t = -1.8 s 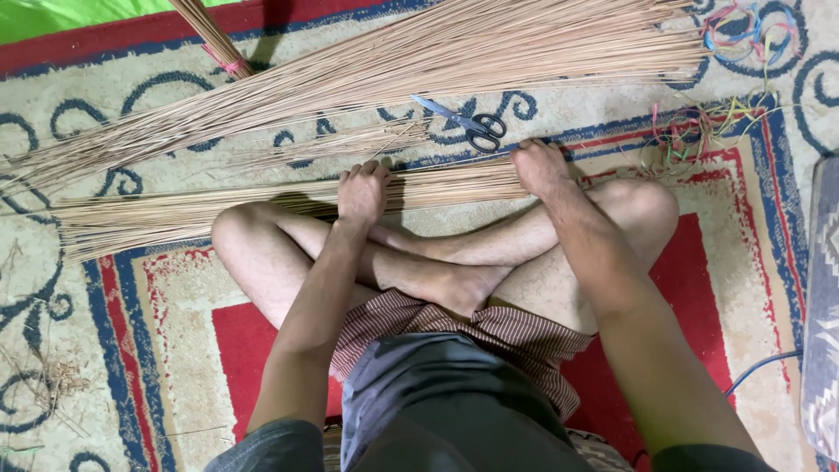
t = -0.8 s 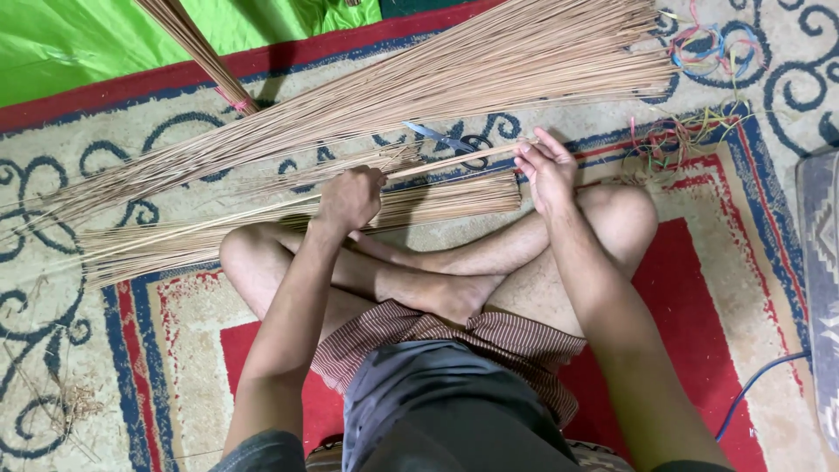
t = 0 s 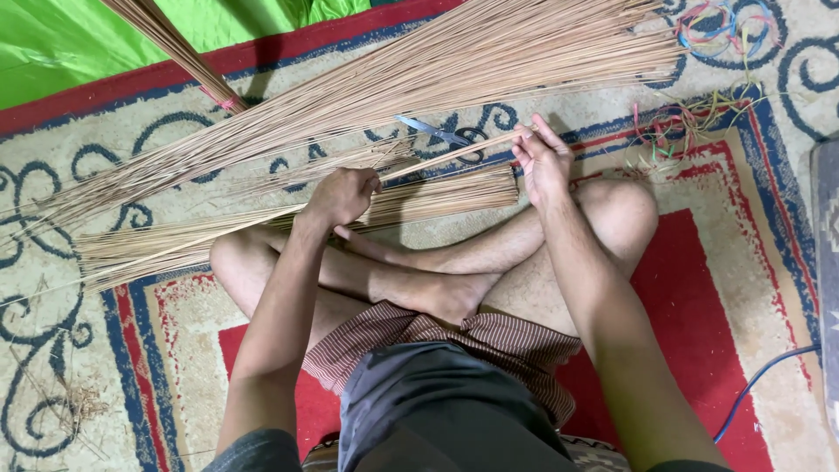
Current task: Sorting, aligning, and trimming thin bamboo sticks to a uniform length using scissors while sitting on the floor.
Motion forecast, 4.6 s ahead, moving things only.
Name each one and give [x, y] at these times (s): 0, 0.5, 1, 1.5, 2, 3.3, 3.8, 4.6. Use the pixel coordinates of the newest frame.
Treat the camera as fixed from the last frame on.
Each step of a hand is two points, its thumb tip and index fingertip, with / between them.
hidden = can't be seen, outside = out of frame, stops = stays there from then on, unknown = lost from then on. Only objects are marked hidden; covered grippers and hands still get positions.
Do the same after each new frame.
small bunch of thin bamboo sticks: [275, 215] [276, 216] [282, 212] [337, 193] [381, 186] [473, 171] [537, 160] [508, 172]
left hand: [376, 184]/[377, 190] [378, 187]/[379, 199] [397, 208]/[396, 211] [395, 196]/[391, 196] [400, 192]/[404, 190] [401, 191]/[398, 193] [385, 192]/[385, 193] [408, 198]/[405, 194]
right hand: [523, 133]/[535, 114] [527, 130]/[535, 116] [458, 174]/[447, 155] [480, 182]/[474, 181] [445, 180]/[446, 179] [445, 183]/[444, 181] [452, 182]/[453, 180] [446, 170]/[444, 173]

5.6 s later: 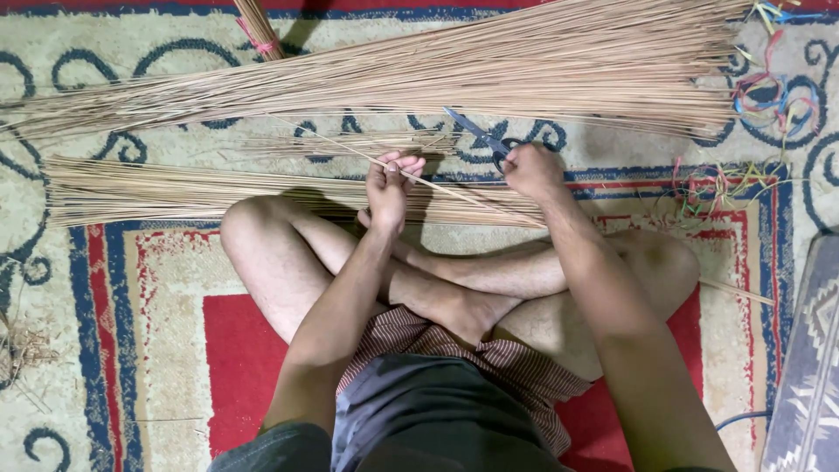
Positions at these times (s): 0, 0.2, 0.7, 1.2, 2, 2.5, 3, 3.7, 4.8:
black-handled scissors: [489, 139] [491, 139] [515, 148] [433, 152] [411, 151] [407, 153] [422, 156] [418, 161] [498, 128]
small bunch of thin bamboo sticks: [524, 218] [526, 217] [518, 218] [512, 218] [505, 225] [503, 228] [509, 226] [511, 229] [548, 229]
left hand: [389, 164]/[394, 153] [391, 166]/[396, 158] [397, 164]/[402, 159] [403, 165]/[408, 159] [406, 166]/[414, 162] [405, 170]/[415, 166] [413, 172]/[422, 168] [414, 175]/[422, 172] [400, 168]/[406, 162]
right hand: [499, 168]/[501, 164] [504, 161]/[513, 151] [535, 177]/[541, 162] [450, 170]/[469, 154] [428, 165]/[441, 139] [429, 153]/[435, 142] [441, 165]/[453, 144] [448, 165]/[450, 151] [515, 158]/[522, 148]

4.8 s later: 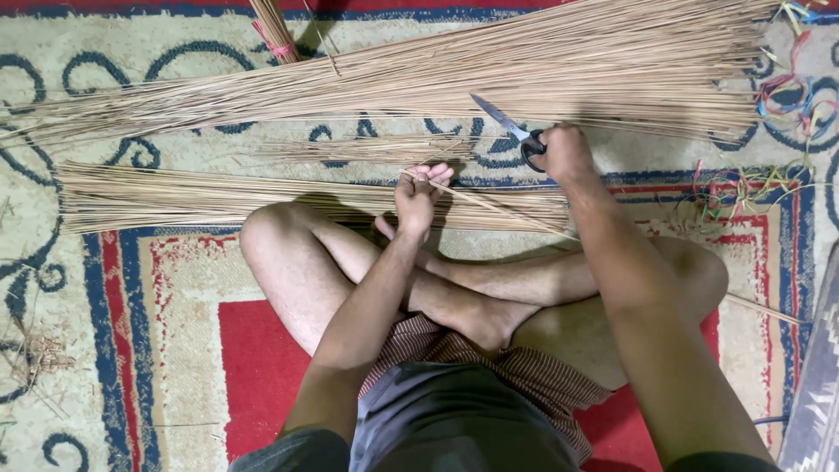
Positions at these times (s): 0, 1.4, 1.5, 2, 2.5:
small bunch of thin bamboo sticks: [570, 237] [608, 208] [570, 202] [512, 202] [449, 191]
left hand: [420, 174]/[426, 169] [438, 205]/[446, 201] [415, 198]/[424, 197] [476, 217]/[470, 208] [414, 201]/[412, 195]
right hand: [534, 163]/[542, 152] [503, 210]/[500, 216] [532, 214]/[528, 215] [515, 210]/[511, 207] [558, 205]/[561, 203]

